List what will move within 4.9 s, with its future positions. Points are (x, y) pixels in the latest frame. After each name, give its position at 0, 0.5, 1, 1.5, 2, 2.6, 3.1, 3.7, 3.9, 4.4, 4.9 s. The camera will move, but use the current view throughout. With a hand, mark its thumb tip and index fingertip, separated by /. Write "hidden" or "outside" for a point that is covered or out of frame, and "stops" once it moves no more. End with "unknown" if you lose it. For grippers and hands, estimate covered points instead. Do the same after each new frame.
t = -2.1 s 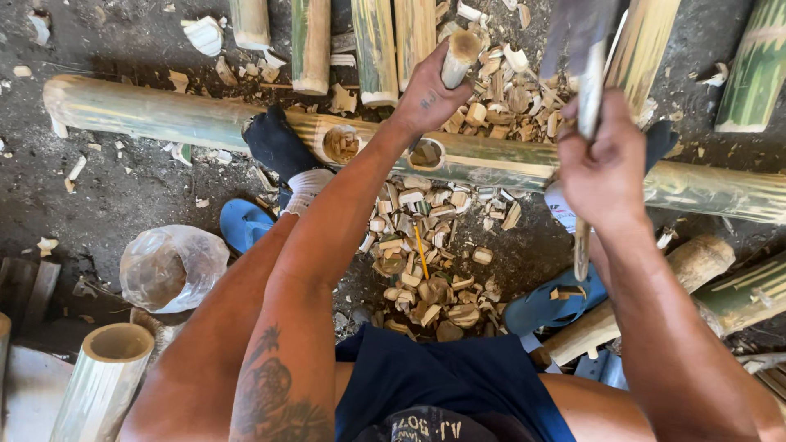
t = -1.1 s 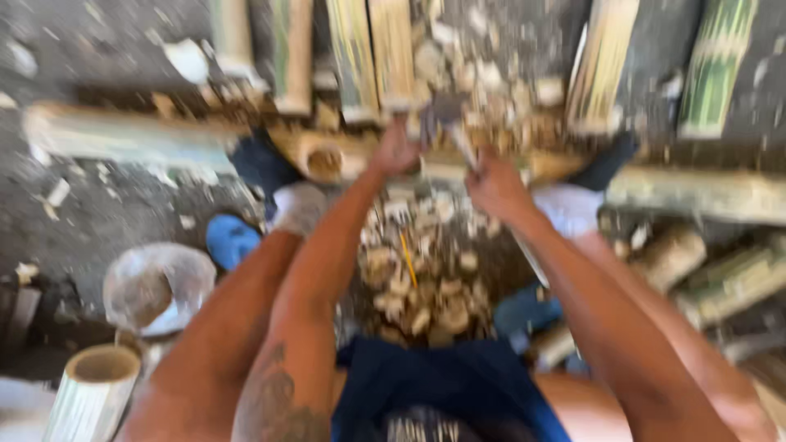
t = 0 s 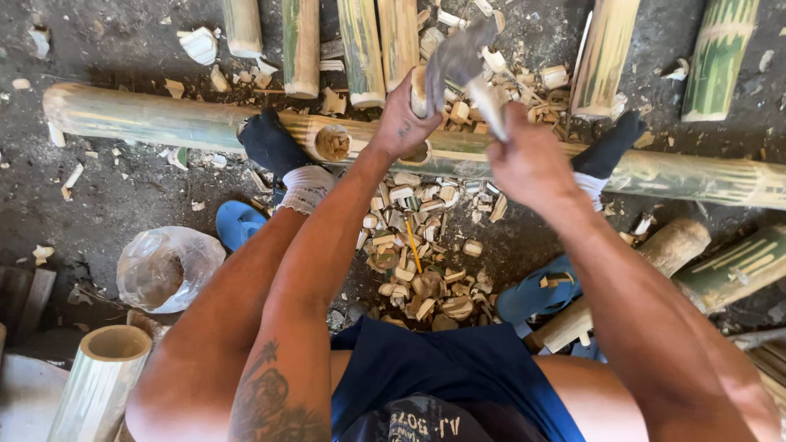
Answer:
claw hammer with wooden handle: (483, 98) (464, 123) (461, 137) (508, 133) (453, 111) (458, 104) (440, 138) (491, 134) (523, 129) (582, 48) (616, 111)
chisel with round wooden handle: (420, 96) (416, 118) (427, 150) (417, 103) (403, 124) (395, 153) (395, 138) (436, 94) (417, 59) (421, 55) (433, 70)
left hand: (438, 107)/(434, 72) (439, 119)/(435, 80) (471, 155)/(473, 141) (443, 110)/(431, 84) (425, 120)/(413, 90) (412, 125)/(411, 114) (419, 138)/(405, 112) (457, 102)/(444, 63) (444, 57)/(419, 32) (443, 54)/(420, 25) (454, 73)/(439, 51)
right hand: (502, 145)/(505, 126) (484, 172)/(485, 154) (476, 182)/(482, 163) (510, 176)/(511, 166) (483, 164)/(484, 145) (488, 165)/(494, 144) (466, 189)/(469, 173) (500, 181)/(498, 172) (524, 170)/(523, 162) (574, 82)/(573, 58) (544, 4)/(546, 10)

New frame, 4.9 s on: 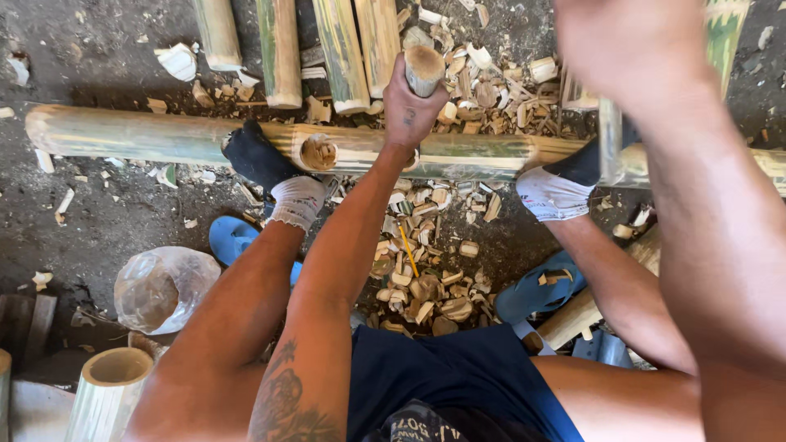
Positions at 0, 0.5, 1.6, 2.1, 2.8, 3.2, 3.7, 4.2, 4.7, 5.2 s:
claw hammer with wooden handle: (610, 123) (596, 163) (519, 116) (523, 68) (477, 121) (471, 155) (512, 144) (465, 159) (475, 146) (466, 166)
chisel with round wooden handle: (421, 81) (400, 97) (404, 102) (418, 117) (413, 117) (375, 117) (418, 127) (428, 151) (437, 149) (420, 153)
left hand: (443, 83)/(427, 62) (424, 96)/(409, 74) (429, 102)/(410, 77) (446, 121)/(431, 95) (445, 131)/(431, 107) (393, 105)/(368, 89) (449, 130)/(435, 99) (457, 154)/(448, 117) (452, 164)/(449, 138) (444, 153)/(443, 124)
right hand: (530, 16)/(533, 21) (526, 32)/(510, 1) (526, 160)/(534, 151) (551, 142)/(554, 110) (479, 148)/(480, 115) (488, 195)/(492, 177) (521, 193)/(523, 182) (494, 197)/(503, 180) (503, 192)/(509, 174) (481, 206)/(492, 188)

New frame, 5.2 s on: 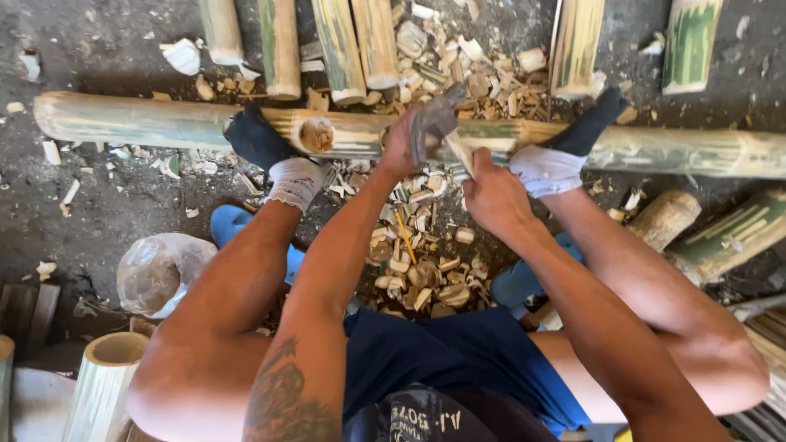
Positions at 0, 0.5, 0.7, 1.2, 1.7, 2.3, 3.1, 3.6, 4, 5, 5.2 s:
claw hammer with wooden handle: (456, 145) (493, 149) (498, 144) (501, 131) (484, 140) (438, 168) (473, 148) (457, 127) (382, 121) (416, 143) (451, 136)
chisel with round wooden handle: (413, 138) (387, 103) (395, 88) (426, 122) (411, 131) (403, 163) (361, 88) (359, 112) (361, 130) (368, 124) (402, 106)
left hand: (436, 137)/(434, 108) (416, 95)/(386, 62) (423, 86)/(417, 51) (447, 134)/(442, 101) (443, 152)/(435, 112) (407, 135)/(419, 132) (396, 75)/(361, 58) (387, 105)/(365, 91) (392, 126)/(371, 100) (379, 128)/(390, 117) (430, 118)/(419, 93)
right hand: (472, 184)/(481, 166) (500, 186)/(504, 176) (503, 184)/(506, 174) (503, 170)/(509, 155) (485, 175)/(497, 152) (465, 193)/(469, 178) (479, 184)/(480, 171) (468, 165)/(468, 157) (427, 145)/(421, 124) (443, 182)/(446, 159) (463, 177)/(463, 163)

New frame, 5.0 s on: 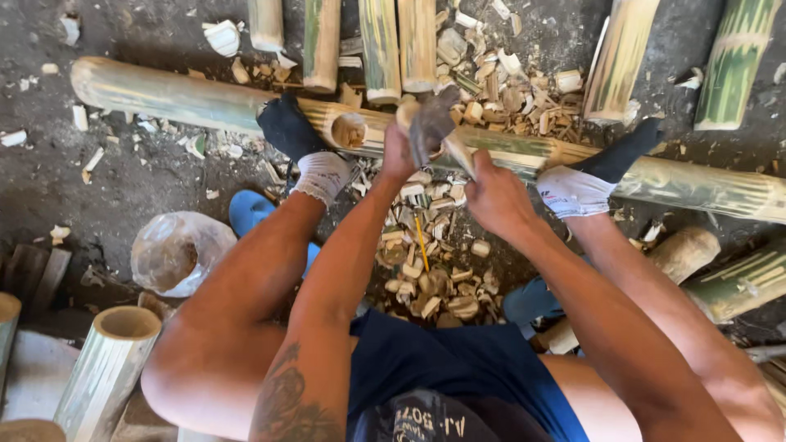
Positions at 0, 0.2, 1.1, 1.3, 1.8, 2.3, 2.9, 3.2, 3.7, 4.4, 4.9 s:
claw hammer with wooden handle: (454, 147) (492, 145) (493, 127) (429, 109) (439, 135) (472, 158) (485, 160) (526, 153) (533, 93) (467, 128) (472, 145)
chisel with round wooden handle: (407, 123) (443, 108) (378, 118) (393, 122) (412, 143) (441, 158) (434, 119) (419, 87) (426, 94) (427, 136) (419, 125)
left hand: (418, 128)/(429, 118) (470, 125)/(462, 98) (400, 104)/(390, 101) (411, 118)/(387, 104) (437, 133)/(417, 115) (461, 153)/(448, 134) (453, 120)/(442, 101) (452, 83)/(437, 69) (455, 99)/(442, 86) (457, 144)/(445, 112) (452, 117)/(441, 95)
right hand: (478, 190)/(482, 167) (499, 188)/(500, 173) (501, 167)/(502, 154) (465, 140)/(466, 122) (481, 154)/(476, 137) (497, 181)/(504, 165) (502, 202)/(506, 184) (522, 182)/(533, 170) (531, 124)/(538, 105) (490, 159)/(494, 132) (486, 172)/(493, 158)

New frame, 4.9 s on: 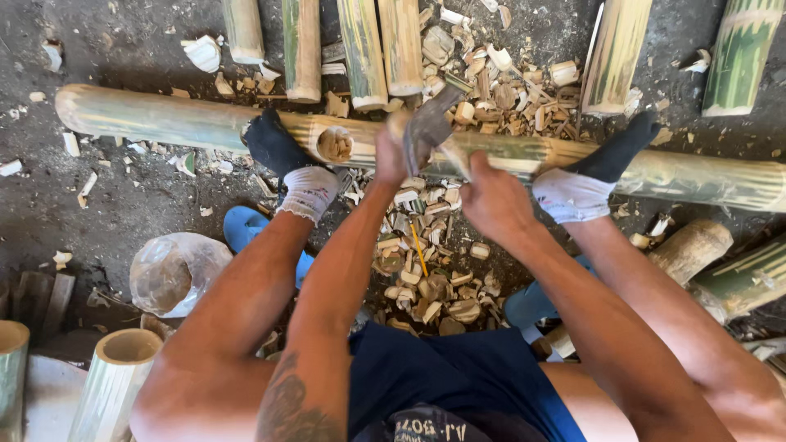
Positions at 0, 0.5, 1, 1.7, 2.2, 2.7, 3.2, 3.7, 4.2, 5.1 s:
claw hammer with wooden handle: (452, 152) (449, 165) (474, 199) (468, 219) (502, 240) (479, 269) (453, 292) (451, 242) (458, 250) (427, 279)
chisel with round wooden handle: (398, 133) (420, 169) (417, 174) (417, 187) (445, 184) (428, 208) (430, 206) (426, 191) (417, 192) (405, 170)
left hand: (431, 122)/(419, 100) (442, 168)/(435, 142) (423, 170)/(435, 164) (442, 184)/(435, 161) (449, 211)/(480, 185) (422, 235)/(455, 212) (417, 235)/(445, 201) (446, 219)/(456, 198) (402, 227)/(442, 205) (406, 196)/(421, 161)
right hand: (468, 179)/(474, 164) (475, 185)/(479, 167) (483, 208)/(488, 198) (480, 238)/(482, 217) (489, 248)/(501, 237) (467, 284)/(479, 266) (445, 286)/(465, 278) (443, 246)/(463, 245) (452, 264)/(475, 260) (432, 296)/(451, 265)

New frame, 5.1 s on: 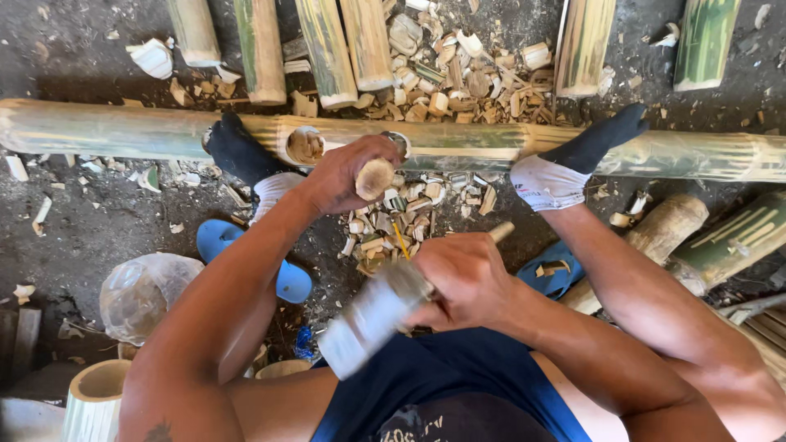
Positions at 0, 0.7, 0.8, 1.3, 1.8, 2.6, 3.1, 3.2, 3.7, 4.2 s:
claw hammer with wooden handle: (403, 290) (440, 199) (457, 195) (479, 221) (433, 277) (418, 261) (408, 353) (420, 247) (422, 272) (422, 238)
chisel with round wooden handle: (377, 174) (396, 161) (406, 167) (407, 105) (401, 206) (394, 191) (400, 197) (399, 189) (395, 195) (393, 182)
left hand: (380, 200)/(393, 164) (435, 176)/(421, 151) (443, 190)/(435, 160) (429, 128)/(419, 85) (395, 218)/(419, 214) (402, 213)/(411, 191) (394, 207)/(413, 180) (391, 208)/(412, 175) (377, 203)/(399, 189) (392, 197)/(406, 173)
right hand: (408, 309)/(427, 273) (438, 207)/(450, 205) (459, 208)/(466, 207) (476, 237)/(489, 233) (434, 295)/(463, 280) (420, 282)/(449, 274) (408, 354)/(427, 311) (419, 257)/(438, 247) (425, 288)/(452, 280) (422, 257)/(455, 255)

